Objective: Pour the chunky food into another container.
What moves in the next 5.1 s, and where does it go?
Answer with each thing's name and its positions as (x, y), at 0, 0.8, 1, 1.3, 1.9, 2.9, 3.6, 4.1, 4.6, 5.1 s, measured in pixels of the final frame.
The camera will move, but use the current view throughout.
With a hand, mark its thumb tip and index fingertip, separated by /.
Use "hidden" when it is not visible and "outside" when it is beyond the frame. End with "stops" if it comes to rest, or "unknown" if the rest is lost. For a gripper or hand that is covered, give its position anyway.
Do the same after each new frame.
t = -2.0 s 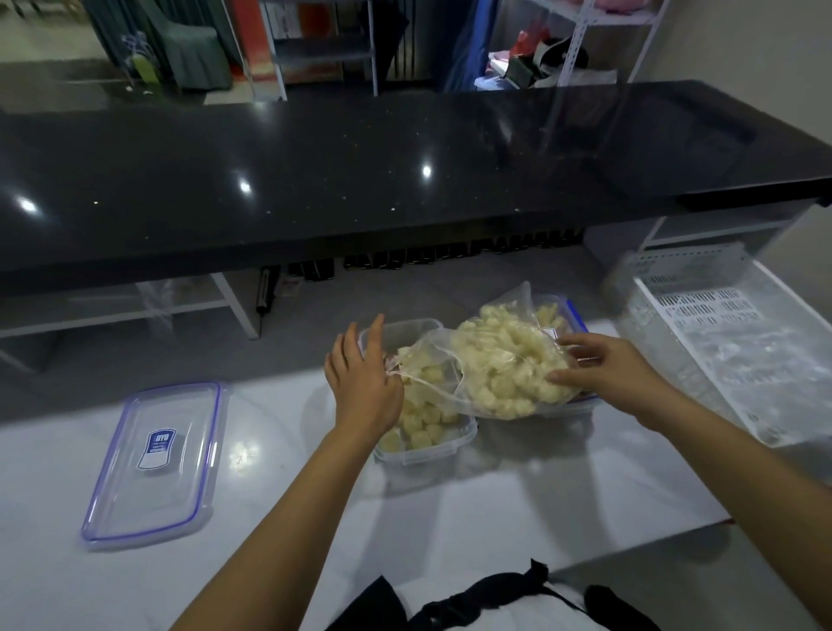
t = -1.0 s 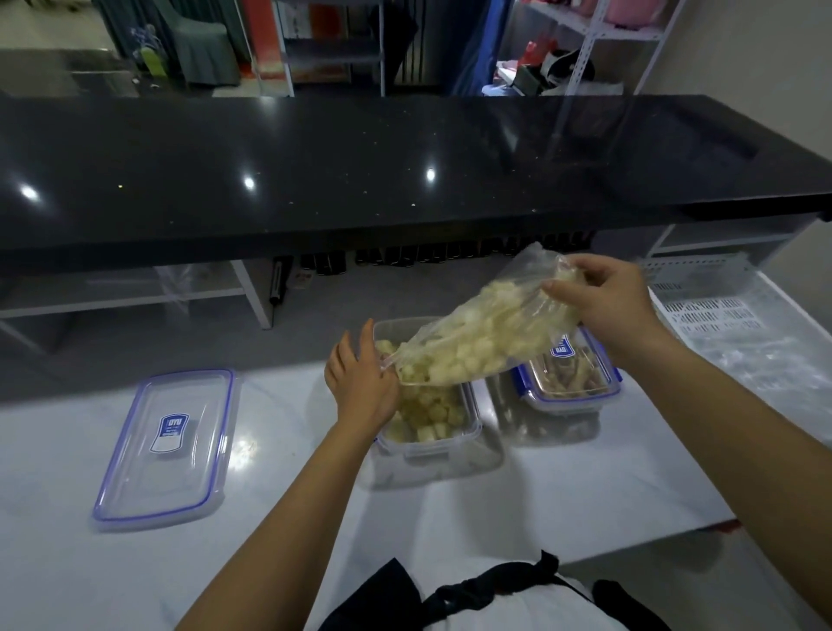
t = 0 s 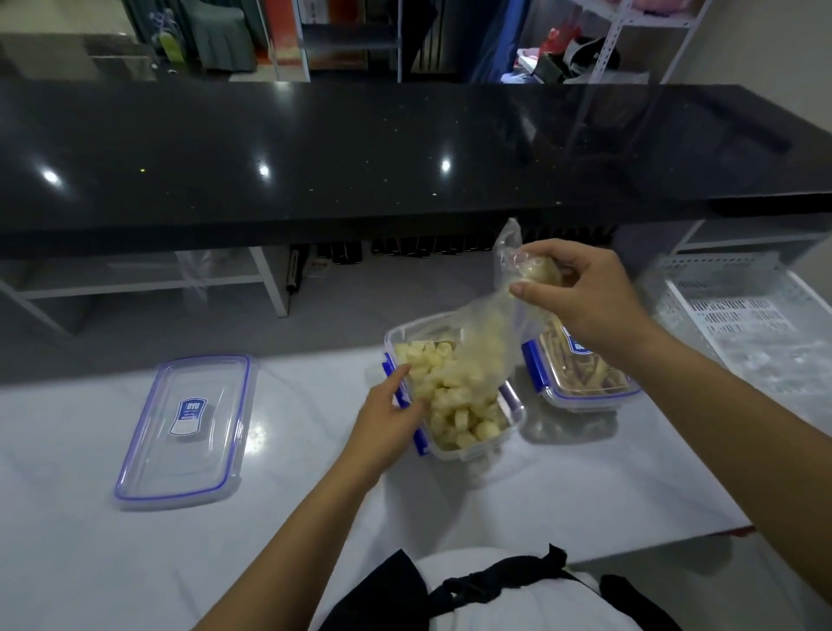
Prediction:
clear plastic bag: (494, 323) (519, 327) (528, 333) (520, 331) (500, 314) (501, 283) (765, 370) outside (786, 390) (758, 359)
left hand: (425, 393)/(409, 359) (488, 273)/(495, 273) (480, 272)/(500, 230) (492, 268)/(499, 266) (458, 246)/(462, 242) (442, 209)/(446, 207) (725, 310)/(720, 216) (808, 318)/(798, 268) (784, 393)/(751, 353) (739, 377)/(693, 319)
right hand: (509, 288)/(511, 254) (534, 336)/(522, 294) (547, 340)/(537, 297) (539, 337)/(535, 288) (577, 319)/(561, 318) (587, 241)/(579, 227) outside outside (782, 391)/(770, 352) outside/(803, 332)

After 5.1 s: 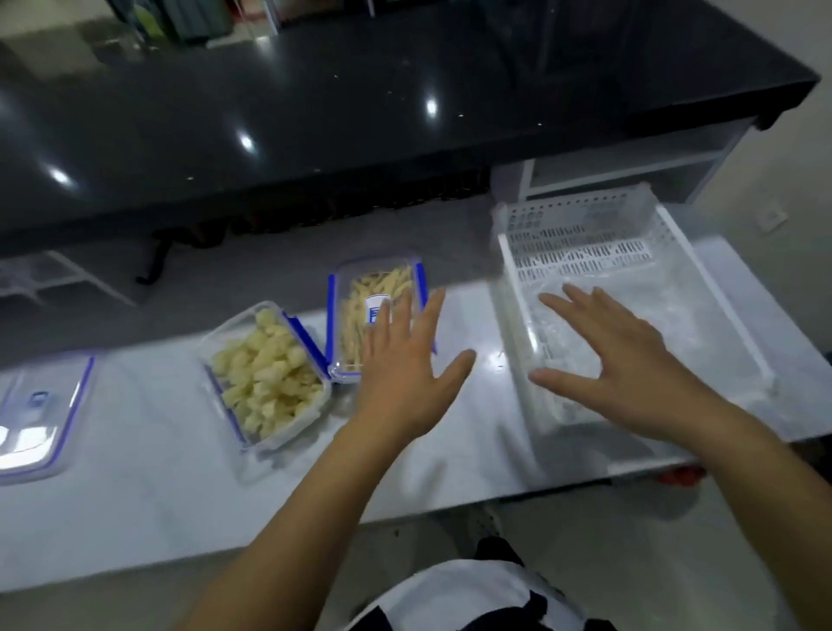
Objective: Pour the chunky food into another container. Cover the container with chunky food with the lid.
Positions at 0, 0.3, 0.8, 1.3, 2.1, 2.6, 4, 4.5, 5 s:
pale yellow food chunks: (265, 373) (265, 373) (265, 373) (213, 402) (160, 362) (146, 363) outside stops
clear blue-latched container for food chunks: (265, 377) (265, 377) (265, 377) (221, 400) (193, 368) (196, 373) (160, 392) stops
clear lid with blue rim: (33, 414) (33, 414) (33, 414) (33, 414) (33, 414) (33, 414) (43, 408) (22, 357) (70, 383)
left hand: (463, 350)/(429, 289) (272, 471)/(225, 415) (111, 541)/(80, 490) (124, 405)/(153, 405) (110, 353)/(139, 365) (97, 361)/(132, 364) (78, 432)/(25, 384) (43, 404)/(7, 328) (49, 399)/(31, 342)
right hand: (527, 379)/(530, 296) (311, 487)/(316, 401) (187, 545)/(179, 463) (234, 372)/(241, 403) (186, 328)/(187, 341) (212, 339)/(202, 333) (91, 455)/(136, 386) (67, 424)/(125, 368) (93, 392)/(119, 359)

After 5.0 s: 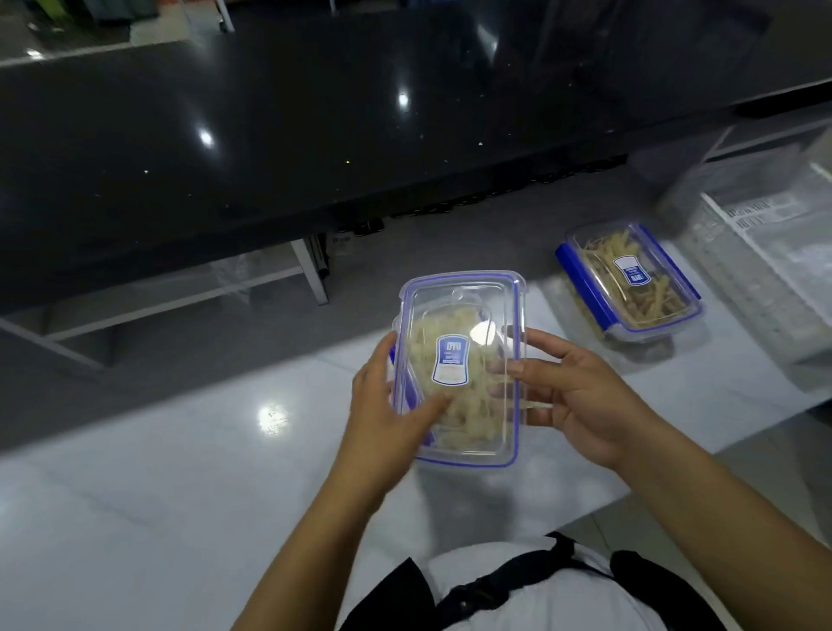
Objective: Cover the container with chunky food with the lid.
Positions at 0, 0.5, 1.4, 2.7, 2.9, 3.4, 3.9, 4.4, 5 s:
pale yellow food chunks: (458, 384) (458, 384) (458, 384) (458, 384) (458, 384) (458, 384) (458, 384) (479, 385) (470, 396)
left hand: (451, 386)/(409, 327) (432, 385)/(412, 347) (429, 388)/(375, 352) (402, 395)/(392, 360) (406, 394)/(393, 364) (405, 391)/(394, 361) (440, 383)/(401, 349) (431, 392)/(395, 353) (432, 397)/(401, 364)
right hand: (507, 369)/(498, 335) (495, 348)/(490, 315) (494, 342)/(490, 318) (411, 400)/(434, 322) (416, 397)/(434, 317) (420, 390)/(436, 320) (449, 363)/(439, 333) (492, 368)/(509, 334) (502, 370)/(505, 353)

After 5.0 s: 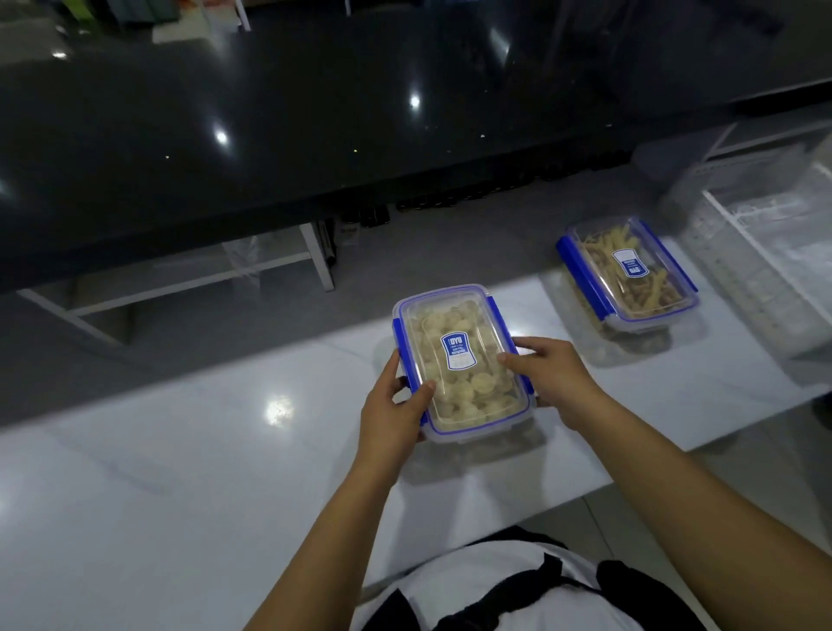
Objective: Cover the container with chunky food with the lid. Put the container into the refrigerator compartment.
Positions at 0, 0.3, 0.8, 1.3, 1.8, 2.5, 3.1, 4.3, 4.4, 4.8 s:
pale yellow food chunks: (463, 364) (458, 390) outside outside outside outside outside hidden hidden hidden
clear blue-latched container for food chunks: (463, 367) (468, 393) (731, 477) outside outside outside outside hidden hidden hidden
clear lid with blue rim: (460, 358) (467, 382) (743, 466) outside outside outside outside hidden hidden hidden
left hand: (431, 376)/(402, 346) (442, 412)/(424, 386) (659, 489)/(634, 414) outside outside outside outside unknown
right hand: (500, 354)/(503, 339) (507, 400)/(505, 397) (775, 575)/(762, 502) outside outside outside outside outside unknown

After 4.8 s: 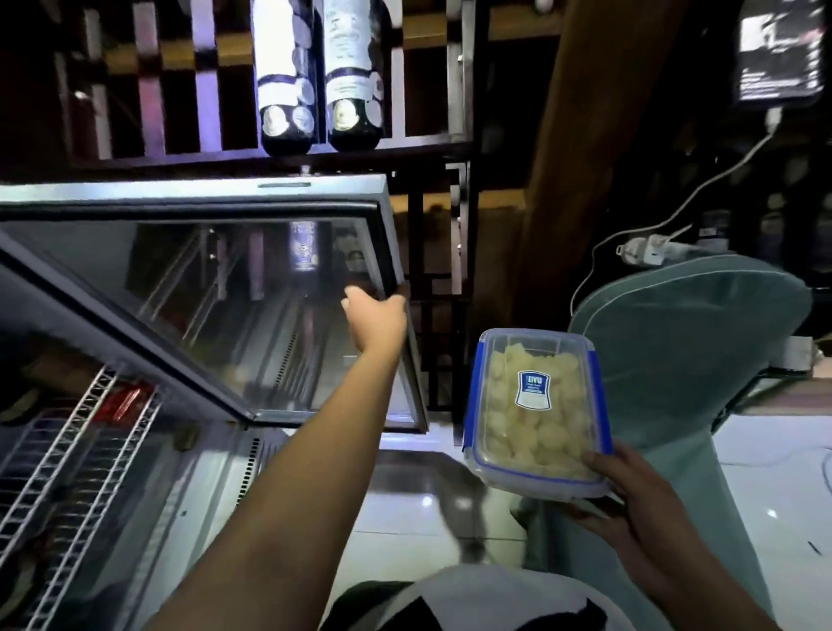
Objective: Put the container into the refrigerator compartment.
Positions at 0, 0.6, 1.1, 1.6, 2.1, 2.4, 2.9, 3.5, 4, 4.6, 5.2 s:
pale yellow food chunks: (534, 411) (451, 394) (146, 476) outside outside outside outside outside stops
clear blue-latched container for food chunks: (536, 415) (452, 397) (153, 477) (0, 503) outside outside outside outside stops
clear lid with blue rim: (534, 401) (446, 384) (135, 470) outside outside outside outside outside stops
glass refrigerator door: (247, 306) (179, 287) stops
left hand: (401, 288)/(374, 297) (368, 317)/(347, 309) (109, 546)/(75, 521) outside outside outside (36, 480)/outside (49, 490)/outside (52, 491)/outside (42, 622)/outside (103, 546)/(13, 534)
right hand: (586, 464)/(574, 436) (501, 426)/(489, 399) (188, 474)/(188, 446) outside/(23, 448) (33, 461)/(6, 437) (36, 448)/(14, 433) (40, 448)/(2, 436) (58, 458)/(13, 443) (72, 466)/(27, 440) (38, 580)/(11, 533) (95, 515)/(69, 464)

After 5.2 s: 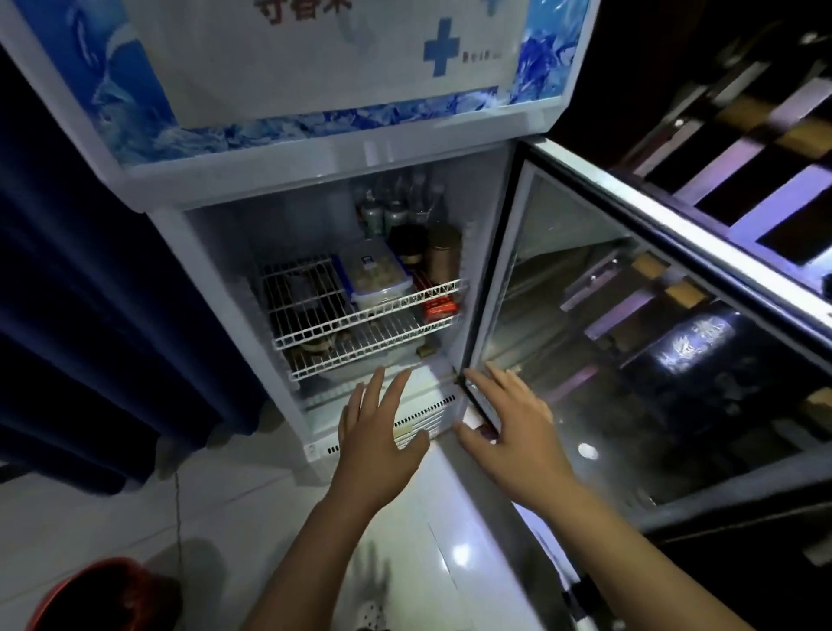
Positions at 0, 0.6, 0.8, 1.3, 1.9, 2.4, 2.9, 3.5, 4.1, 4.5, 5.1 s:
lidded container of stick-shaped food: hidden hidden hidden hidden hidden hidden hidden hidden outside (258, 481) (300, 337)
left hand: (424, 428)/(405, 369) outside outside unknown
right hand: (452, 420)/(462, 368) outside outside unknown

